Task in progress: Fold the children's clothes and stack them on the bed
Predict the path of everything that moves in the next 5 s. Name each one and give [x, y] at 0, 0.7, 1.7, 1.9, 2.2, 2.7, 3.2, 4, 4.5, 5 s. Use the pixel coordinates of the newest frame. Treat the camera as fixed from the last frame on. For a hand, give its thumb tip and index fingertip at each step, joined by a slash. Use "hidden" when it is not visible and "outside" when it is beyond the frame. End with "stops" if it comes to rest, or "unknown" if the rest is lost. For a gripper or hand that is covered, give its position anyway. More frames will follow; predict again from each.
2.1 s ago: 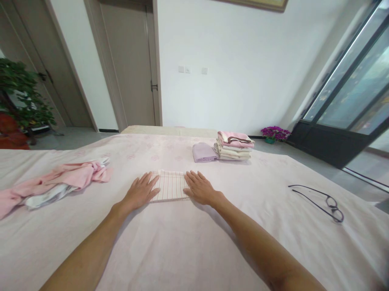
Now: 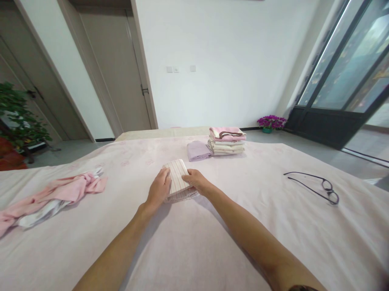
cream striped garment: [179, 179] [183, 179] [182, 182] [181, 182] [176, 176] [190, 138] [196, 146] stops
left hand: [169, 176]/[171, 169] [186, 189]/[185, 177] [169, 181]/[167, 182] [171, 182]/[167, 181] [166, 177]/[162, 175] [163, 176]/[160, 171] [164, 175]/[161, 170] [164, 176]/[162, 171] [162, 176]/[163, 171] [102, 181]/[99, 174]
right hand: [183, 179]/[180, 178] [195, 181]/[193, 174] [191, 180]/[198, 175] [193, 180]/[198, 178] [187, 172]/[191, 169] [195, 135]/[196, 136] [200, 139]/[202, 139] [197, 149]/[197, 145] [191, 170]/[191, 161] [189, 195]/[187, 185]

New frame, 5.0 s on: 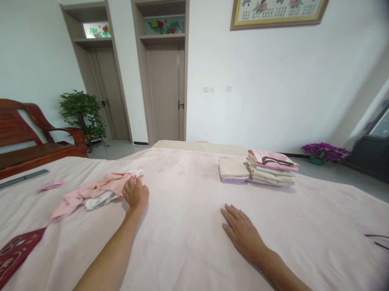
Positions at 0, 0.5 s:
left hand: [144, 185]/[143, 177] [119, 188]/[118, 190]

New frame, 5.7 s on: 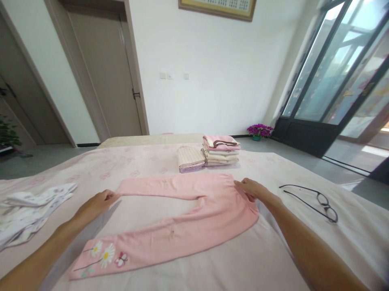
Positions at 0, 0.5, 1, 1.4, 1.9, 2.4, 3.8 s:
pink leggings with daisy: [194, 218] [196, 219] [198, 222] [197, 219] [200, 220] [201, 223] [197, 220]
left hand: [119, 195]/[113, 199] [100, 247]/[91, 250] [102, 267]/[105, 249] [177, 220]/[178, 221] [186, 215]/[187, 214] [191, 281]/[199, 238] [127, 183]/[126, 181]

